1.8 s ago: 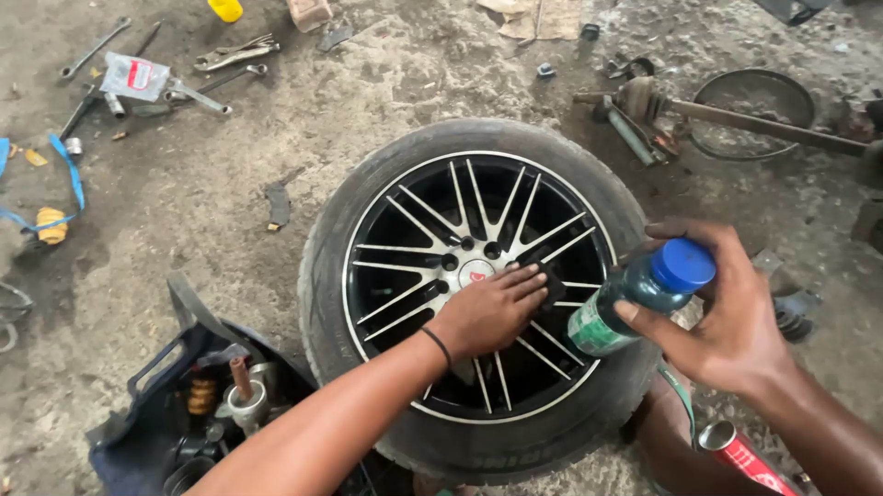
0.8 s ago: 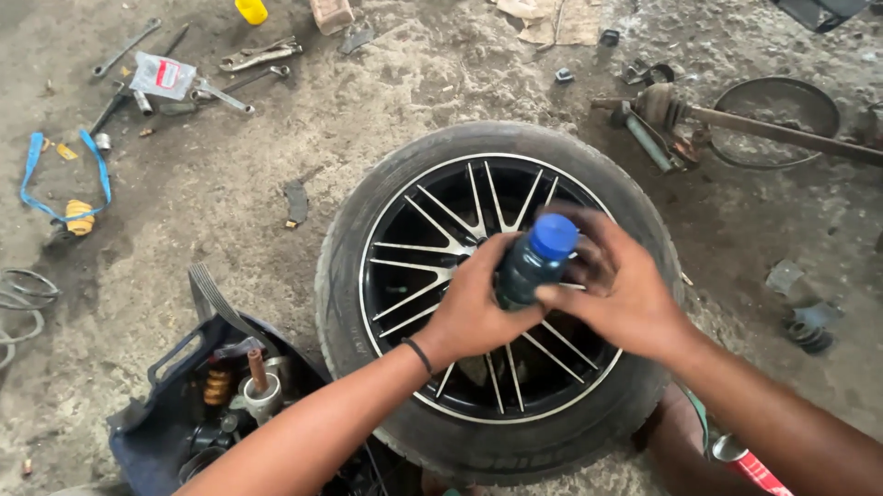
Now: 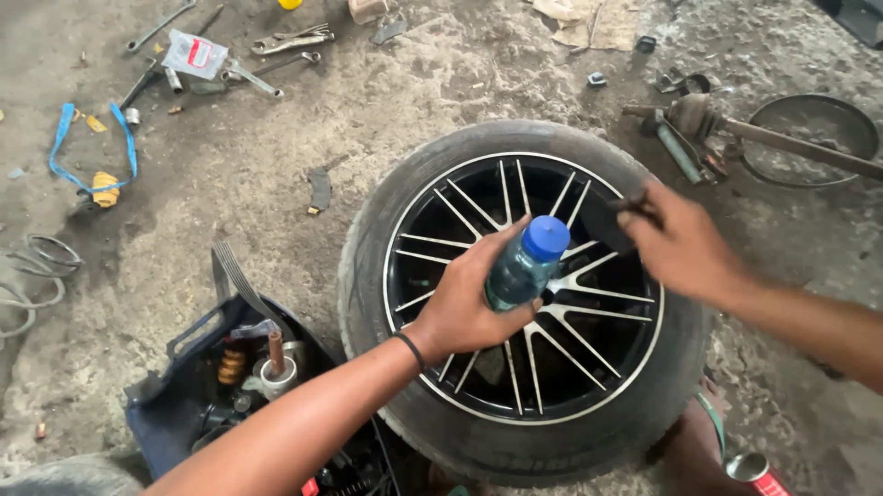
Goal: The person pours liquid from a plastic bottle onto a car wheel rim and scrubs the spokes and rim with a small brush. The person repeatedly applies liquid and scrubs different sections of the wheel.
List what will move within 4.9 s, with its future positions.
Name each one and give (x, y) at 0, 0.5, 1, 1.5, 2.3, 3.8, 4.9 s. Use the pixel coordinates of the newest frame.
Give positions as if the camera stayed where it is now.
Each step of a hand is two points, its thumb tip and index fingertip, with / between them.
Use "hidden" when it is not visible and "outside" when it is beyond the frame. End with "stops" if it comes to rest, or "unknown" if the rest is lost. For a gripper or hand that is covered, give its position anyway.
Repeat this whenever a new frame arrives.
small black scrubbing pad: (604, 223) (572, 289) (590, 264) (612, 254) (570, 267) (605, 255) (596, 239)
left hand: (537, 302)/(528, 218) (533, 306)/(524, 235) (529, 303)/(522, 233) (530, 303)/(524, 237) (532, 298)/(523, 236) (537, 299)/(526, 236) (540, 300)/(533, 236)
right hand: (623, 229)/(621, 216) (588, 308)/(579, 298) (595, 282)/(591, 276) (620, 272)/(614, 263) (586, 283)/(581, 275) (611, 269)/(612, 268) (593, 255)/(582, 245)

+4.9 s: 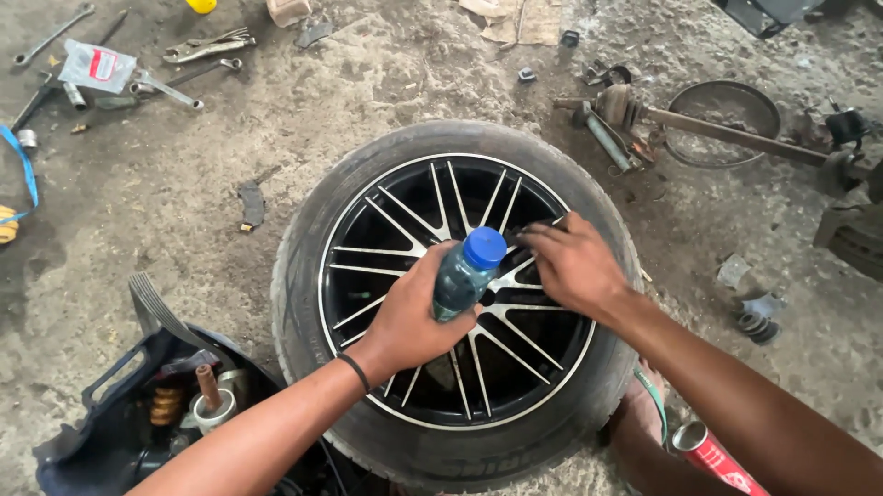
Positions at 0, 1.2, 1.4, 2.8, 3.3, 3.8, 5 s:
small black scrubbing pad: (533, 236) (519, 232) (529, 214) (528, 188) (543, 175) (534, 179) (542, 206)
right hand: (531, 252)/(520, 243) (511, 260)/(500, 245) (519, 233)/(506, 221) (543, 204)/(523, 193) (544, 201)/(530, 192) (546, 202)/(530, 191) (554, 231)/(545, 224)

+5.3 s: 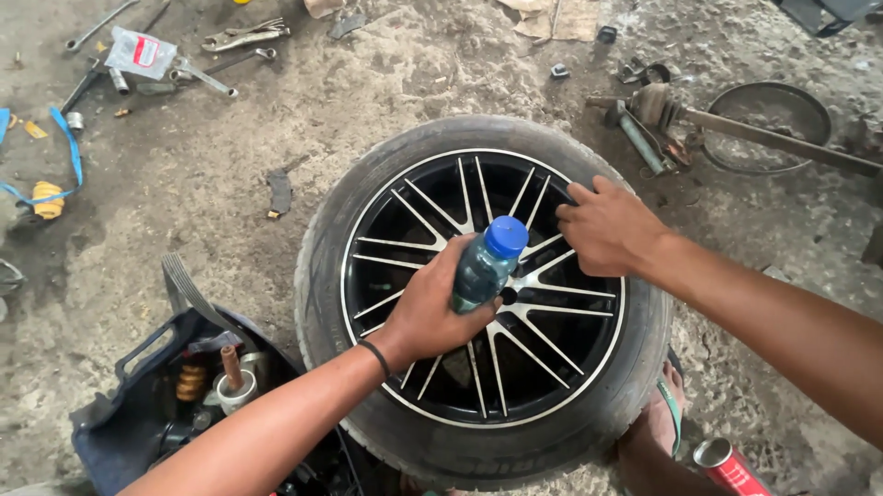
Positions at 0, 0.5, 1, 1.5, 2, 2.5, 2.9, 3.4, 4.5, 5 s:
plastic bottle with blue cap: (486, 266) (485, 265) (486, 263) (488, 262) (502, 275) (500, 272) (496, 271) (505, 276) (503, 274) (510, 274)
small black scrubbing pad: (567, 212) (566, 210) (571, 193) (602, 217) (608, 210) (622, 239) (630, 277) (611, 253) (608, 277) (565, 285)
right hand: (586, 239)/(578, 233) (584, 242)/(565, 224) (607, 243)/(593, 223) (601, 232)/(610, 227) (600, 239)/(597, 221) (621, 261)/(617, 251) (640, 304)/(635, 290) (643, 300)/(603, 273) (613, 303)/(613, 296) (560, 299)/(562, 289)

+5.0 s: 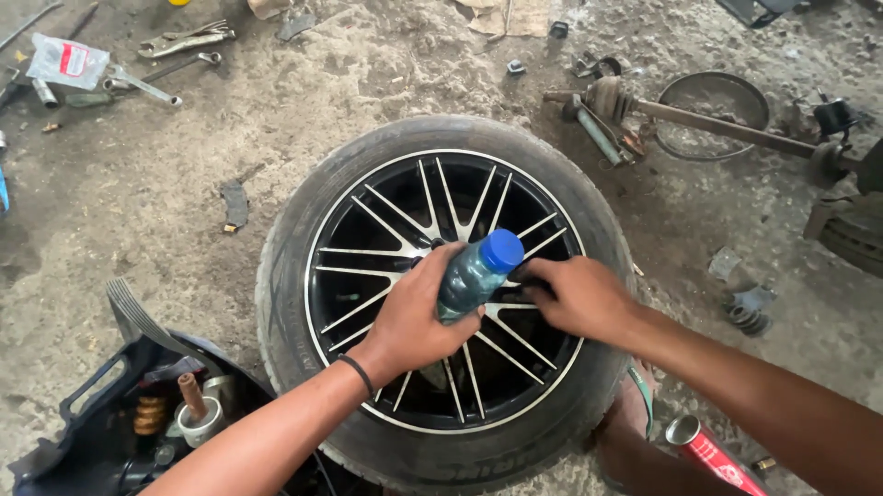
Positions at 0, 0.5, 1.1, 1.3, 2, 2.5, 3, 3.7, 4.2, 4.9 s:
plastic bottle with blue cap: (476, 277) (472, 281) (467, 277) (466, 278) (473, 276) (472, 278) (473, 279) (468, 273) (474, 275) (486, 312)
small black scrubbing pad: (531, 282) (561, 260) (559, 265) (558, 261) (539, 273) (531, 281) (549, 297) (563, 344) (563, 290) (518, 257)
left hand: (481, 312)/(466, 243) (478, 315)/(465, 247) (476, 313)/(463, 246) (476, 314)/(461, 247) (480, 311)/(467, 244) (477, 313)/(466, 246) (479, 314)/(466, 245) (479, 310)/(464, 247) (478, 311)/(468, 247) (503, 350)/(486, 291)
right hand: (528, 297)/(529, 286) (573, 279)/(578, 277) (586, 283)/(570, 278) (577, 275)/(565, 270) (538, 281)/(537, 276) (546, 304)/(540, 294) (556, 314)/(552, 307) (575, 375)/(549, 350) (570, 304)/(556, 285) (536, 292)/(519, 245)

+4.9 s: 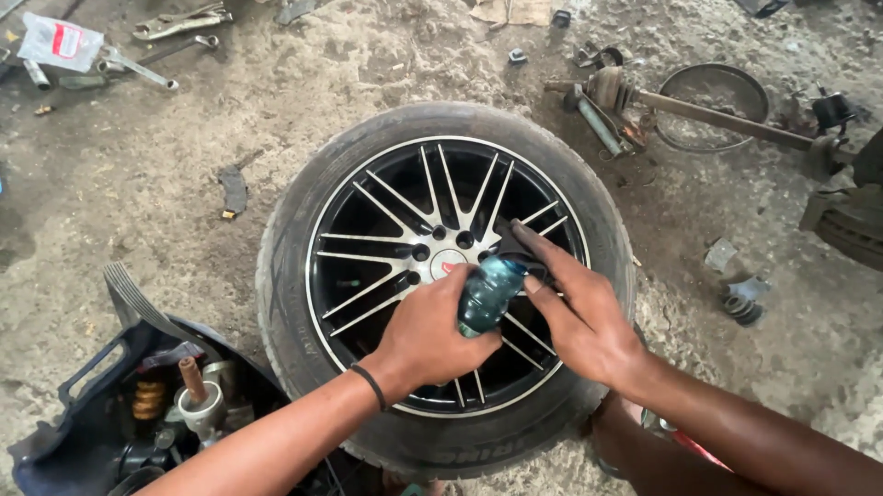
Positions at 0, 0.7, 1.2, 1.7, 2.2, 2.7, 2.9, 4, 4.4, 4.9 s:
plastic bottle with blue cap: (486, 299) (483, 308) (483, 299) (485, 296) (495, 300) (498, 304) (496, 303) (498, 304) (470, 278) (463, 270)
small black scrubbing pad: (517, 244) (515, 247) (519, 238) (519, 236) (525, 239) (528, 244) (522, 243) (536, 250) (529, 302) (543, 336)
left hand: (502, 337)/(485, 278) (507, 340)/(482, 293) (510, 327)/(479, 287) (516, 325)/(485, 281) (521, 329)/(495, 281) (522, 336)/(495, 289) (521, 333)/(495, 287) (511, 344)/(494, 281) (492, 306)/(469, 249) (486, 298)/(458, 239)
right hand: (535, 279)/(519, 232) (524, 266)/(504, 236) (518, 251)/(497, 231) (529, 248)/(498, 224) (540, 254)/(513, 225) (542, 265)/(519, 235) (543, 264)/(520, 234) (540, 260)/(517, 244) (540, 316)/(537, 308) (557, 354)/(548, 341)

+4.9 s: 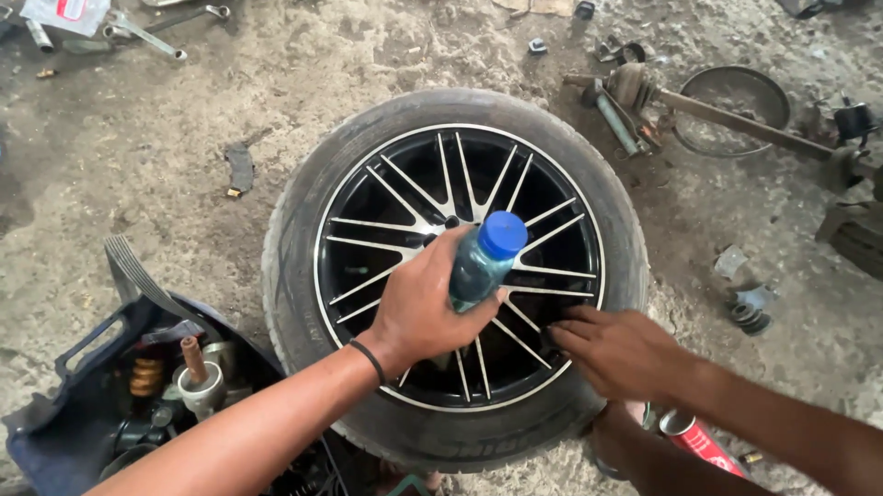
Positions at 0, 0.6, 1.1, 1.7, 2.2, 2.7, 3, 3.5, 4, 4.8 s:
small black scrubbing pad: (555, 332) (567, 327) (573, 324) (560, 290) (554, 296) (517, 312) (532, 324) (517, 315) (522, 338) (512, 366)
left hand: (504, 292)/(480, 229) (495, 290)/(474, 226) (484, 287)/(465, 223) (484, 286)/(465, 222) (488, 287)/(471, 224) (492, 287)/(475, 223) (492, 287)/(475, 223) (499, 291)/(478, 226) (494, 291)/(472, 232) (500, 296)/(483, 235)
right hand: (568, 351)/(559, 338) (572, 355)/(564, 337) (578, 334)/(581, 332) (562, 316)/(572, 312) (550, 318)/(554, 313) (517, 327)/(511, 311) (543, 347)/(538, 338) (533, 337)/(528, 327) (543, 351)/(529, 344) (548, 374)/(517, 370)

